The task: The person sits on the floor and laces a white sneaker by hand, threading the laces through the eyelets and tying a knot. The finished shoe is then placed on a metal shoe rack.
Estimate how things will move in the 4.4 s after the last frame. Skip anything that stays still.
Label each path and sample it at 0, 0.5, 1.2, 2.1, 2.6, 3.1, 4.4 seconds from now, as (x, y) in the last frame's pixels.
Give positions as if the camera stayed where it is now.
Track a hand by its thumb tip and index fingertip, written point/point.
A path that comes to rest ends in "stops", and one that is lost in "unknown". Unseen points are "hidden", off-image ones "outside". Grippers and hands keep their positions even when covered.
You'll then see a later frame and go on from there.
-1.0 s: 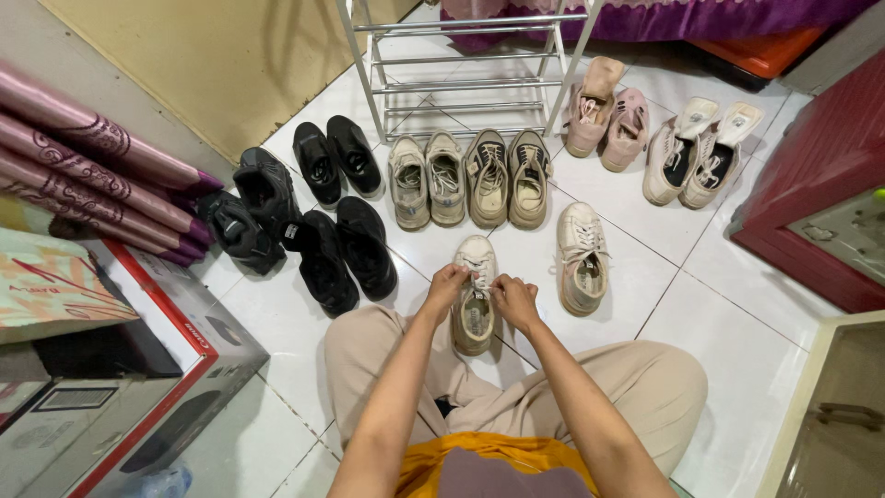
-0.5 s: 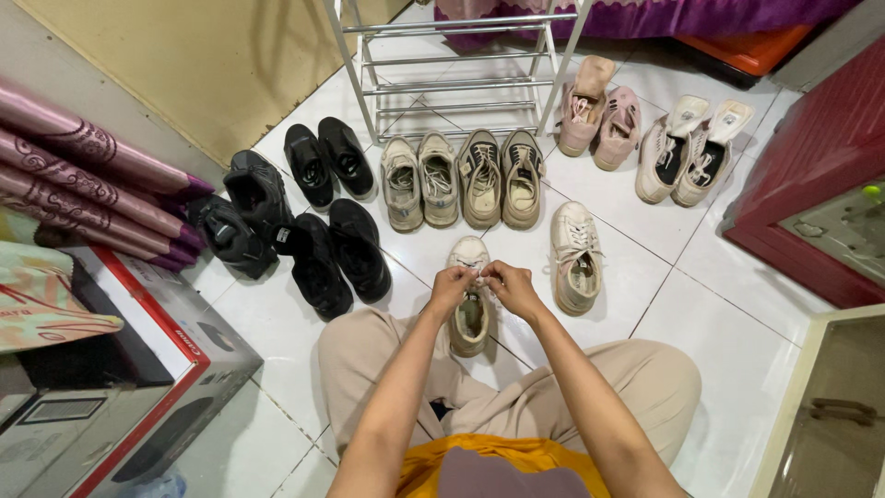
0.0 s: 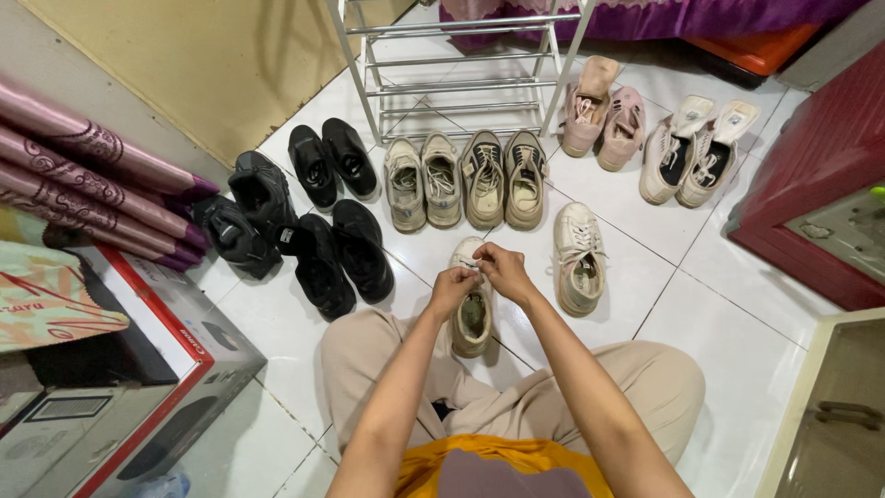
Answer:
right hand: (480, 262)/(478, 256) (478, 256)/(477, 249) (481, 278)/(483, 279) (482, 275)/(479, 273) (475, 283)/(477, 273) (478, 275)/(479, 273) (485, 286)/(485, 285)

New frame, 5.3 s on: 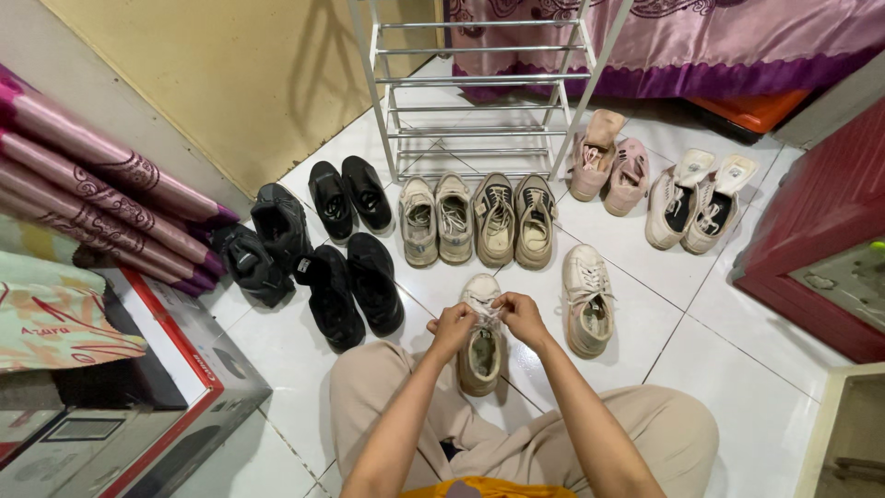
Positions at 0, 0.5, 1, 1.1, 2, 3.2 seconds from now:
white lace-up sneaker: (586, 300) (586, 300) (586, 300) (586, 300) (588, 307) (523, 333)
left hand: (476, 316)/(475, 322) (454, 314)/(455, 322) (453, 319)/(454, 327) (453, 321)/(453, 329) (503, 393)/(489, 366) (487, 380)/(489, 374)
right hand: (502, 314)/(494, 309) (509, 317)/(505, 314) (508, 321)/(503, 318) (510, 320)/(506, 316) (570, 342)/(580, 330) (520, 385)/(518, 377)

